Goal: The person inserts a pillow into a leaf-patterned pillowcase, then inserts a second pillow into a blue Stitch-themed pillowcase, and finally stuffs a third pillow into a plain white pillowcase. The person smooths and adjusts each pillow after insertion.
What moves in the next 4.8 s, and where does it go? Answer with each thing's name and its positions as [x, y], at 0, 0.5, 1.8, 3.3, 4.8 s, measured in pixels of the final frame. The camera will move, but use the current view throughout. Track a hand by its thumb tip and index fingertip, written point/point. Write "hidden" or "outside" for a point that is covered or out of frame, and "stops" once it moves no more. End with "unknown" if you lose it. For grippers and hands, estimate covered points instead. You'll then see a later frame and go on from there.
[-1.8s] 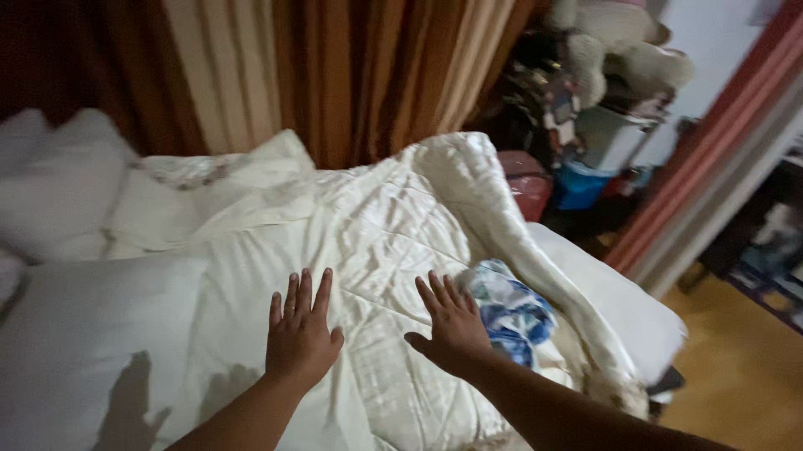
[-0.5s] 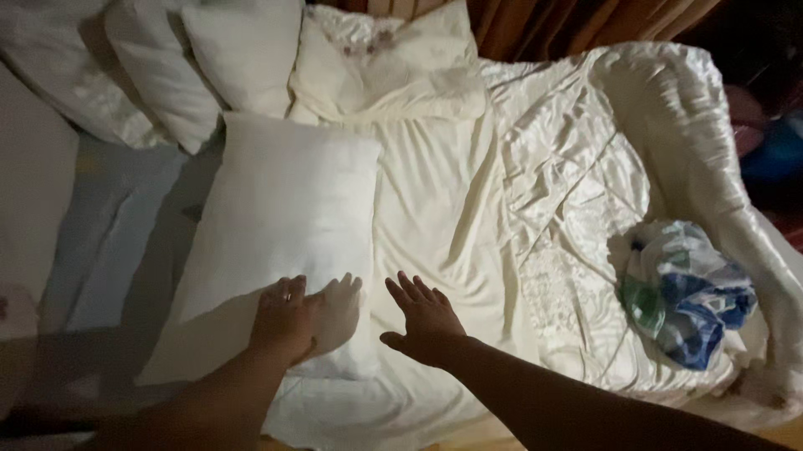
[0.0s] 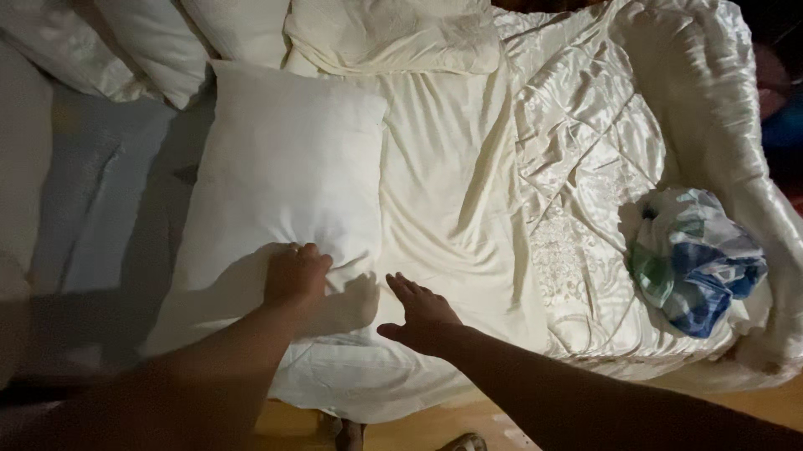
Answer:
white zippered pillowcase: [282, 200] [309, 187] outside outside outside
left hand: [318, 276]/[320, 269] [389, 207]/[385, 208] outside outside outside
right hand: [381, 335]/[390, 277] [408, 299]/[438, 250] outside outside outside

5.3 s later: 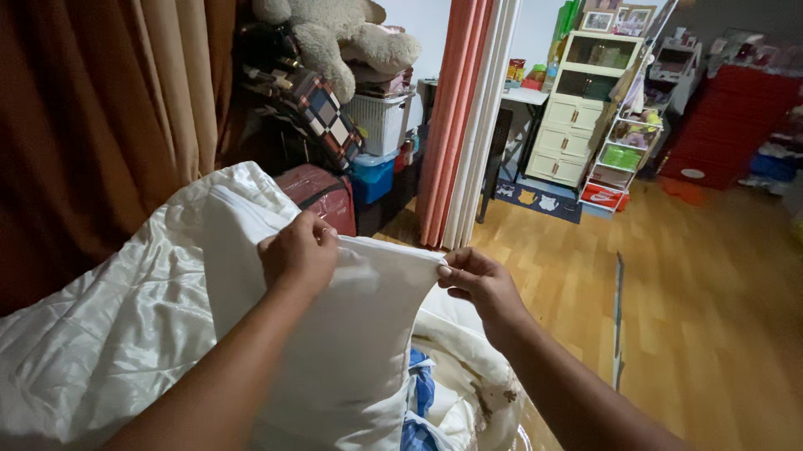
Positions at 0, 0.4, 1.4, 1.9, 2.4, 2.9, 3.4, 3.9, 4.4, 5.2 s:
white zippered pillowcase: [333, 332] [327, 349] [320, 350] [317, 355] [326, 368] [326, 388] [351, 401] [357, 428] [340, 417] [358, 415]
leaf-patterned pillowcase: hidden hidden [381, 277] [390, 299] [401, 325] [289, 285] [359, 301] [353, 320] [350, 309] [297, 294]
left hand: [332, 229]/[326, 233] [351, 242]/[342, 243] [251, 200]/[245, 202] [246, 195]/[237, 199] [273, 253]/[252, 239] [248, 256]/[265, 273] [274, 349]/[273, 346] [307, 308]/[273, 283] [291, 292]/[270, 269] [413, 351]/[398, 315]
right hand: [441, 264]/[442, 265] [393, 262]/[387, 264] [406, 274]/[392, 255] [344, 240]/[311, 234] [337, 246]/[322, 225] [277, 312]/[294, 267] [352, 259]/[352, 254] [340, 257]/[342, 259] [420, 303]/[436, 296] [453, 331]/[445, 309]

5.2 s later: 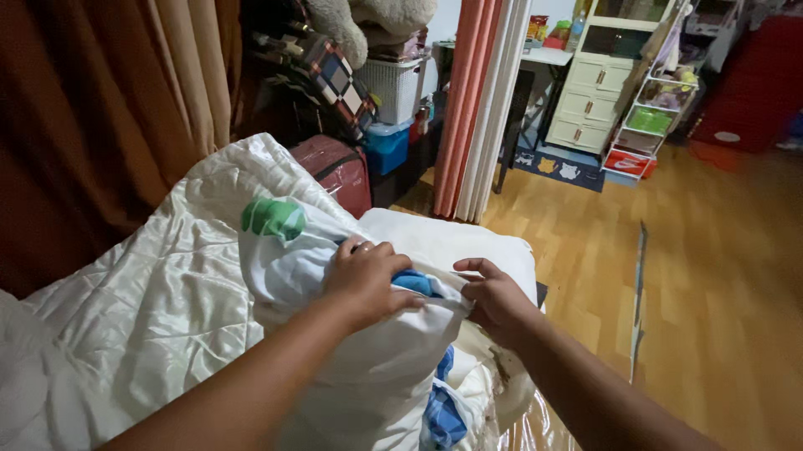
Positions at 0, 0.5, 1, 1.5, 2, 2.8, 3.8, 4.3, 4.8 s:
white zippered pillowcase: [370, 370] [357, 363] [365, 386] [365, 401] [363, 386] [400, 350] [391, 395] [381, 404] [364, 412]
leaf-patterned pillowcase: [307, 257] [339, 244] [347, 236] [349, 281] [375, 287] [471, 270] [407, 283] [369, 280] [291, 279]
left hand: [422, 310]/[407, 276] [391, 212]/[370, 211] [359, 133]/[333, 146] [376, 199]/[354, 198] [276, 235]/[273, 246] [363, 293]/[356, 290] [368, 278]/[342, 273] [309, 284]/[298, 297] [345, 292]/[336, 257]
right hand: [463, 292]/[455, 271] [450, 300]/[438, 272] [454, 342]/[437, 315] [389, 253]/[388, 218] [421, 219]/[425, 201] [416, 226]/[415, 206] [421, 209]/[423, 194] [459, 304]/[454, 309] [402, 345]/[396, 337]

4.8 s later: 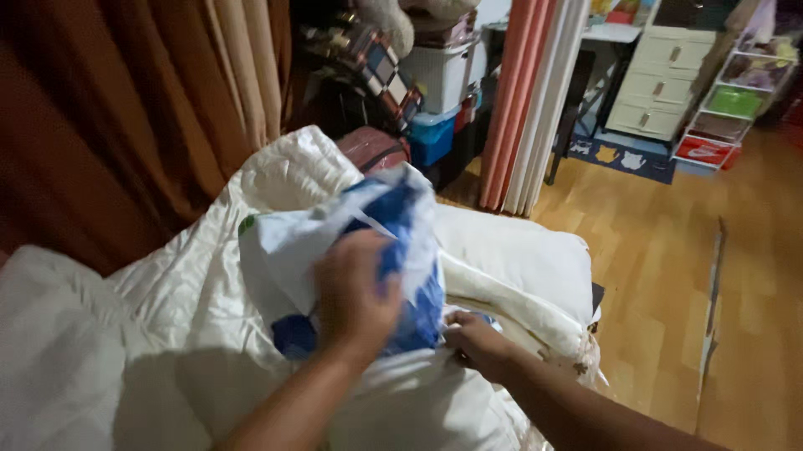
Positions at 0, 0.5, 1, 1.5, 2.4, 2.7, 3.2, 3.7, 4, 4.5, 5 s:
white zippered pillowcase: [401, 403] [399, 394] [457, 349] [486, 367] [466, 358] [444, 356] [439, 398] stops
leaf-patterned pillowcase: [339, 269] [314, 269] [301, 273] [346, 319] [292, 240] [242, 245] [222, 269] [261, 267] [310, 322] [315, 324] [350, 339]
blue Stitch pillow: hidden hidden hidden hidden hidden hidden hidden hidden hidden [305, 236] [356, 247]
left hand: [390, 285]/[382, 250] [390, 325]/[400, 312] [380, 269]/[387, 253] [330, 280]/[323, 264] [182, 195]/[161, 191] [203, 184]/[182, 181] [173, 196]/[152, 183] [323, 233]/[337, 227] [386, 347]/[402, 344] [421, 309]/[416, 312] [368, 268]/[337, 244]
right hand: [442, 341]/[436, 332] [446, 324]/[445, 323] [431, 267]/[443, 278] [534, 290]/[545, 298] [546, 286]/[553, 292] [502, 282]/[510, 269] [434, 287]/[433, 252] [422, 330]/[413, 313] [408, 273]/[396, 267] [367, 249]/[353, 217] [414, 230]/[412, 204]

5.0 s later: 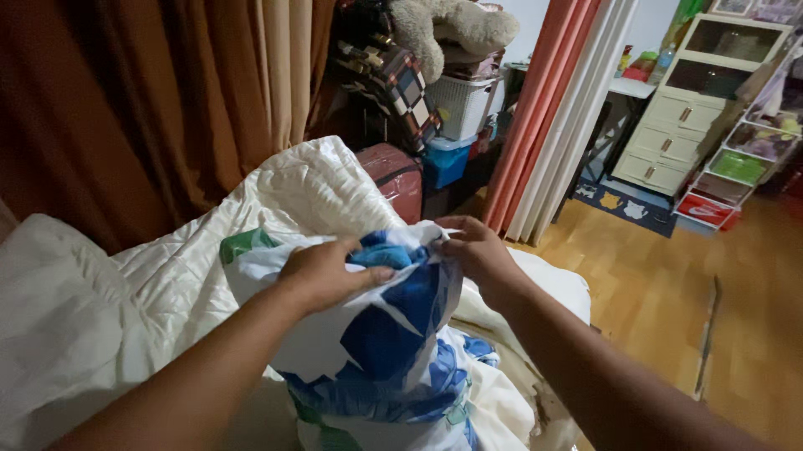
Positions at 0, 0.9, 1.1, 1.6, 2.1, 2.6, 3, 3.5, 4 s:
leaf-patterned pillowcase: [364, 345] [373, 342] [375, 349] [363, 351] [383, 354] [381, 350] [387, 355] [411, 372] [425, 369]
blue Stitch pillow: [380, 257] [411, 234] [393, 250] [388, 221] [423, 253] [444, 284] [450, 274] [447, 274] [485, 288]
left hand: [391, 278]/[361, 251] [395, 223]/[383, 237] [375, 196]/[373, 212] [334, 104]/[344, 117] [409, 156]/[413, 169] [334, 222]/[314, 215] [266, 235]/[268, 242] [315, 284]/[320, 283] [361, 266]/[377, 274]
right hand: [437, 247]/[436, 222] [442, 281]/[438, 264] [441, 313]/[433, 267] [474, 371]/[465, 357] [462, 236]/[463, 202] [438, 271]/[428, 243] [480, 251]/[473, 232] [512, 263]/[514, 247] [420, 276]/[427, 222]

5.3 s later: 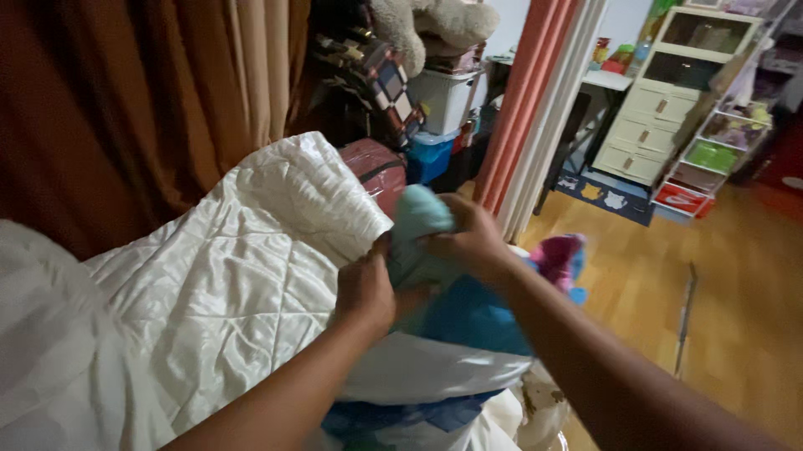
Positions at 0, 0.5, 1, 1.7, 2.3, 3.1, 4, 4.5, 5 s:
leaf-patterned pillowcase: [420, 395] [384, 381] [379, 393] [368, 404] [410, 404] [419, 406] [438, 392] [464, 392] [463, 398]
blue Stitch pillow: [470, 288] [408, 263] [372, 272] [322, 276] [316, 296] [252, 344] [256, 375] [322, 375] [340, 366]
left hand: [424, 293]/[384, 245] [340, 259]/[316, 251] [387, 254]/[343, 194] [336, 191]/[316, 167] [296, 200]/[272, 196] [405, 357]/[405, 322] [352, 311]/[345, 306] [347, 323]/[339, 317] [301, 327]/[290, 323]
right hand: [415, 245]/[422, 201] [513, 276]/[508, 279] [443, 310]/[440, 306] [435, 368]/[435, 351] [431, 330]/[438, 327] [412, 338]/[409, 350] [426, 335]/[421, 309] [479, 323]/[472, 297] [500, 330]/[498, 311]

